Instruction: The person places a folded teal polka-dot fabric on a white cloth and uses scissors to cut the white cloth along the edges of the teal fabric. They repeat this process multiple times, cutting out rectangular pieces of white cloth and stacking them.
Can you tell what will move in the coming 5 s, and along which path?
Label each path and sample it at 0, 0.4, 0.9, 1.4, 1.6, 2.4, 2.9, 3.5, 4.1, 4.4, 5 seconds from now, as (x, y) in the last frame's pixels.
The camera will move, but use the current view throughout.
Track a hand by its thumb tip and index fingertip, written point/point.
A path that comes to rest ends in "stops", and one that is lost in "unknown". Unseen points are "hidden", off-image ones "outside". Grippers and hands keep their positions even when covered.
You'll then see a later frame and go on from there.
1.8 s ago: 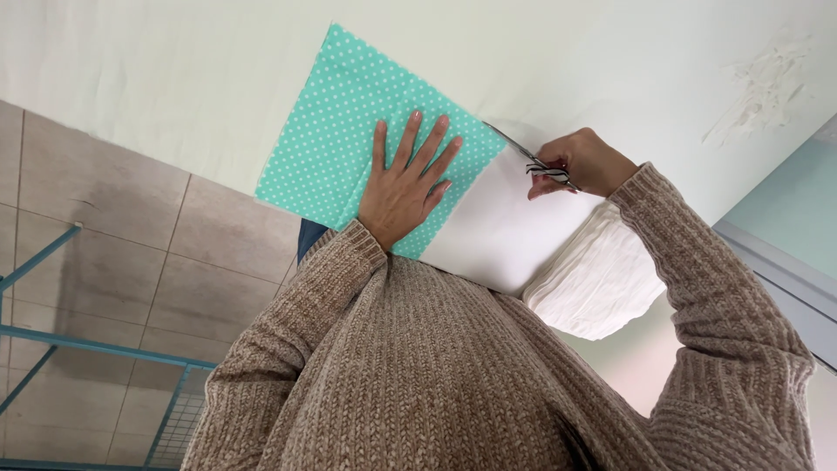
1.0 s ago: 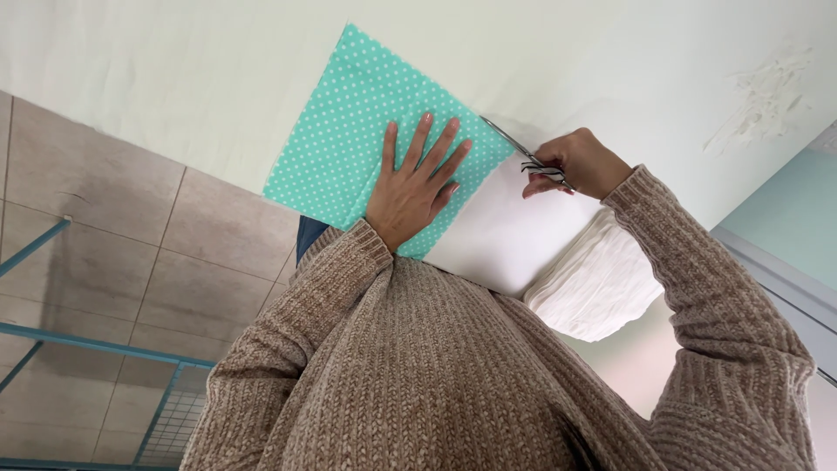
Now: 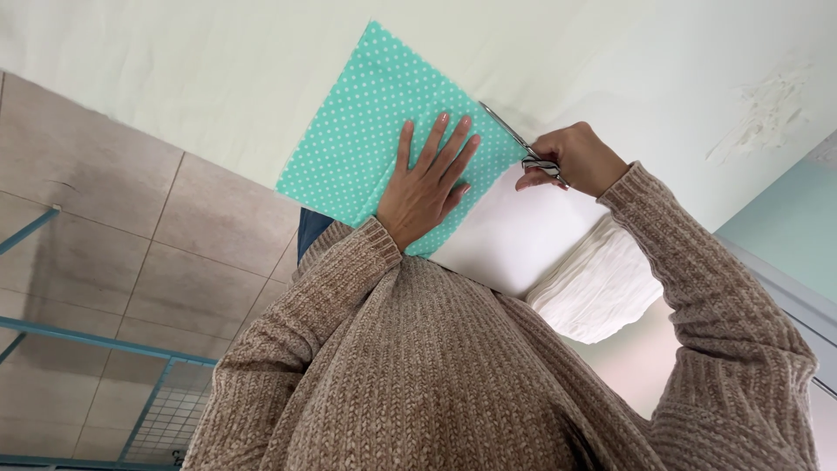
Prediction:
metal scissors: (526, 147) (522, 139) (521, 134) (513, 123) (509, 120) (498, 110) (495, 113) (495, 105) (482, 93) (481, 90) (469, 80)
left hand: (466, 177)/(480, 134) (467, 177)/(477, 131) (467, 178)/(476, 131) (468, 179)/(477, 132) (469, 180)/(476, 131) (465, 170)/(465, 123) (445, 139)/(430, 83) (448, 139)/(426, 83) (448, 144)/(426, 87) stops
right hand: (519, 187)/(532, 174) (515, 179)/(529, 168) (515, 175)/(526, 164) (509, 163)/(518, 150) (507, 163)/(518, 150) (491, 157)/(504, 143) (484, 160)/(505, 151) (479, 154)/(501, 148) (463, 145)/(498, 129) (463, 139)/(490, 129) (446, 129)/(483, 118)

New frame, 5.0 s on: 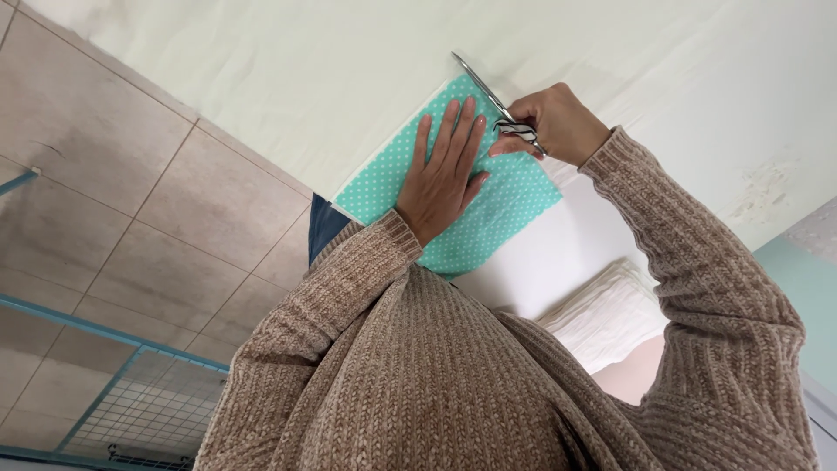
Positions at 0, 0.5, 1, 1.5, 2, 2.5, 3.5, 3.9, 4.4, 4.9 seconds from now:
teal polka-dot fabric: (452, 178) (453, 177) (481, 204) (555, 328) (638, 431) (621, 393) (640, 411) (646, 426) (583, 370) (563, 332)
metal scissors: (504, 111) (565, 116) (608, 96) (566, 92) stops
large white cloth sheet: (296, 62) (296, 62) (296, 62) (296, 62) (296, 62) (296, 62) (296, 62) (296, 62) (296, 62) (494, 115)
small white cloth rectangle: hidden hidden hidden (615, 345) (720, 437) (683, 381) (679, 395) (703, 403) stops
left hand: (489, 170)/(480, 116) (457, 132)/(433, 88) (447, 158)/(447, 138) (490, 324)/(501, 317) (606, 353)/(620, 338) (599, 322)/(614, 306) (603, 310)/(610, 304) (585, 355)/(587, 358) (507, 265)/(526, 253) (385, 98)/(392, 41)
right hand: (491, 153)/(526, 148) (561, 145)/(569, 110) (591, 145)/(627, 100) (541, 326)/(546, 318) (625, 389)/(631, 388) (614, 355)/(619, 354) (610, 336)/(601, 339) (621, 381)/(659, 368) (590, 327)/(597, 321) (558, 261)/(547, 253)

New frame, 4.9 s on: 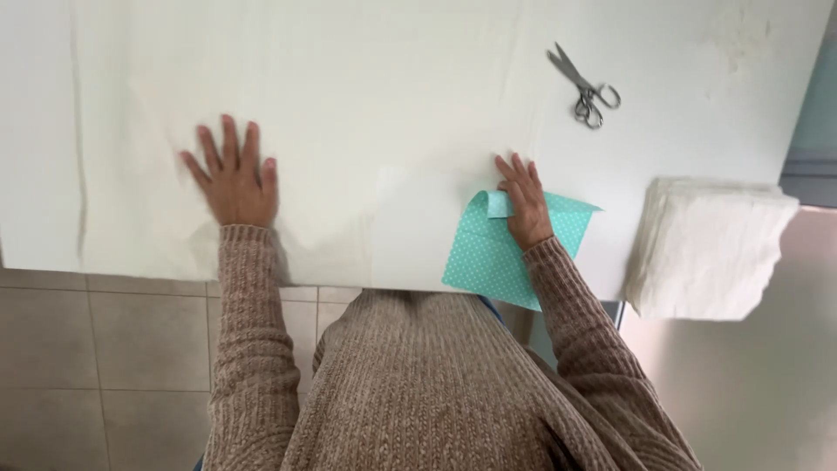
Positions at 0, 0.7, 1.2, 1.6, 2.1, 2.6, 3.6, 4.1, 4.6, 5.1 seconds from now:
teal polka-dot fabric: (510, 246) (507, 261) (469, 262) (479, 259) (480, 259) (499, 289) (451, 180) stops
large white cloth sheet: (294, 118) (315, 122) (336, 144) (346, 142) (363, 141) stops
left hand: (273, 156)/(255, 122) (269, 192)/(251, 162) (389, 182)/(384, 146) (392, 196)/(387, 157) (459, 247)/(475, 217) (466, 282)/(471, 265) (393, 208)/(387, 199) (390, 215)/(380, 204) (387, 222)/(378, 204) (390, 225)/(377, 204)
right hand: (509, 188)/(498, 187) (503, 233)/(491, 237) (502, 255)/(498, 258) (496, 260)/(501, 260) (506, 254)/(502, 255) (527, 291)/(516, 280) (507, 225)/(532, 191) (503, 236)/(531, 203) stops

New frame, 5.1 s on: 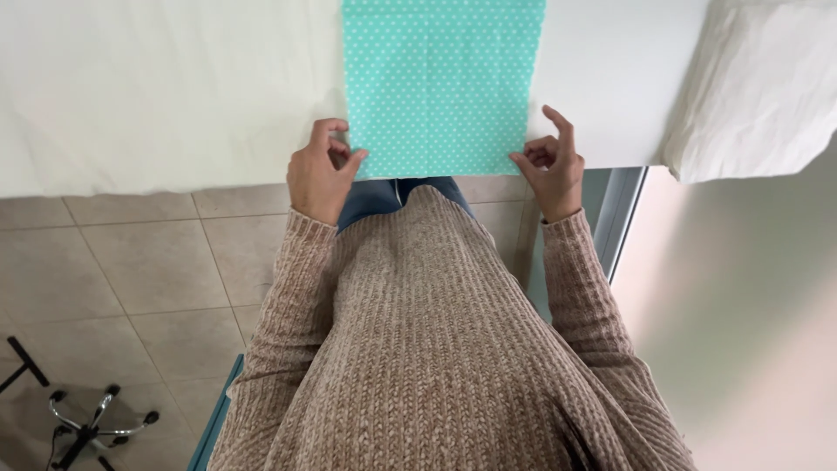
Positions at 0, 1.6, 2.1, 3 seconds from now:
teal polka-dot fabric: (441, 81) (448, 100) stops
metal scissors: hidden outside (663, 4) (372, 269)
large white cloth sheet: (235, 85) (235, 85) (235, 85) (132, 83)
left hand: (364, 155)/(344, 129) (460, 80)/(456, 26) (320, 109)/(313, 93) (347, 210)/(340, 209)
right hand: (515, 153)/(549, 110) outside (651, 41)/(665, 30) (357, 289)/(360, 276)

